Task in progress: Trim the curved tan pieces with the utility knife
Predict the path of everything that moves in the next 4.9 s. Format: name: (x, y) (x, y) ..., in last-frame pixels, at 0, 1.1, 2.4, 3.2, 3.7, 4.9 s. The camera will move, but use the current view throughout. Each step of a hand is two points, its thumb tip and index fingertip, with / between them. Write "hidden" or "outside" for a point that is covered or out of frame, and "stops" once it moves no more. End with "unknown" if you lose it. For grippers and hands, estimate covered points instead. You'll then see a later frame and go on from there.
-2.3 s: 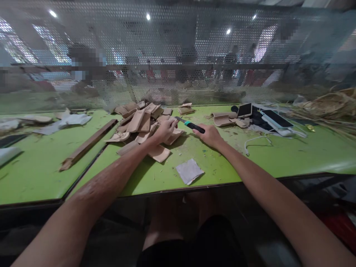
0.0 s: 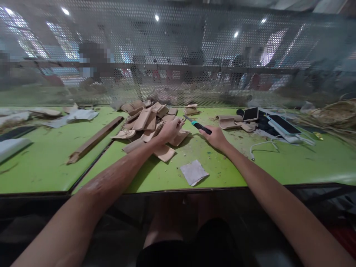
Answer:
black and teal utility knife: (199, 126) (198, 128) (200, 125) (214, 120) (213, 121) (210, 123)
left hand: (183, 123)/(181, 126) (183, 123)/(182, 125) (183, 123)/(181, 126) (187, 125)/(183, 129) (186, 126)/(182, 130) (187, 125)/(181, 133)
right hand: (200, 130)/(201, 133) (199, 131)/(197, 126) (204, 128)/(204, 123) (214, 122)/(213, 119) (213, 123)/(212, 122) (209, 125)/(209, 124)

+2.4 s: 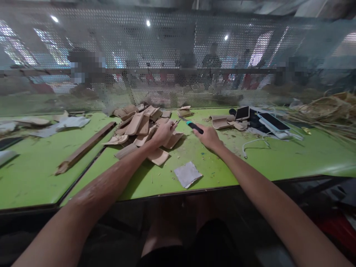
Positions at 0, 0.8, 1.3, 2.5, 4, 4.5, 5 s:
black and teal utility knife: (193, 126) (206, 121) (205, 122) (202, 123) (200, 124) stops
left hand: (176, 125)/(174, 129) (180, 127)/(176, 131) (179, 128)/(175, 133) (179, 127)/(173, 135) stops
right hand: (196, 129)/(197, 124) (206, 123)/(206, 120) (205, 124)/(204, 123) (202, 126)/(202, 125) (199, 126)/(201, 126) stops

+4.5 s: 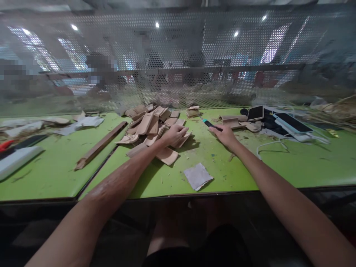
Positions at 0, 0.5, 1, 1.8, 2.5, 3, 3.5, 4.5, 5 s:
black and teal utility knife: (210, 125) (210, 125) (209, 125) (208, 127) (209, 127) (201, 131) (201, 132) (207, 126) (201, 131)
right hand: (210, 127)/(210, 128) (209, 127)/(210, 129) (209, 128)/(210, 130) (208, 128)/(209, 132) (208, 129)/(209, 131) (203, 134)/(201, 134) (203, 135)/(201, 134) (207, 129)/(209, 131) (203, 134)/(203, 135)

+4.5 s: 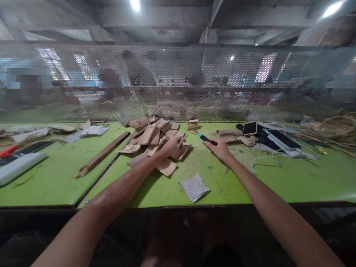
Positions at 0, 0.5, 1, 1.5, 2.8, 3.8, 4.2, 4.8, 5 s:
black and teal utility knife: (204, 139) (198, 144) (199, 143) (204, 139) (198, 144) stops
right hand: (204, 142)/(206, 144) (200, 147)/(200, 148) (200, 147)/(202, 147) (204, 142)/(206, 144) (200, 146)/(200, 149) (199, 147)/(200, 149) (199, 148)/(201, 147) (199, 146)/(201, 150) (200, 145)/(203, 149)

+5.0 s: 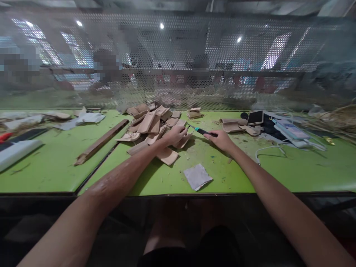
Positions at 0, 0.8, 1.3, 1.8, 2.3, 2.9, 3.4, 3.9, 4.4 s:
left hand: (188, 130)/(184, 136) (185, 131)/(186, 131) (187, 132)/(186, 132) (185, 131)/(186, 130) stops

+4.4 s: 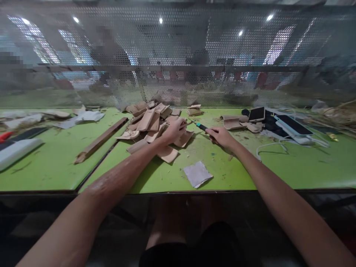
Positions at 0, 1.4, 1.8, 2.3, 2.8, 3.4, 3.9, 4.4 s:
right hand: (205, 130)/(209, 138) (206, 129)/(211, 137) (207, 128)/(212, 136) (206, 128)/(211, 136) (207, 127)/(208, 132) (203, 133)/(204, 134) (205, 132)/(206, 129) (203, 134)/(203, 132)

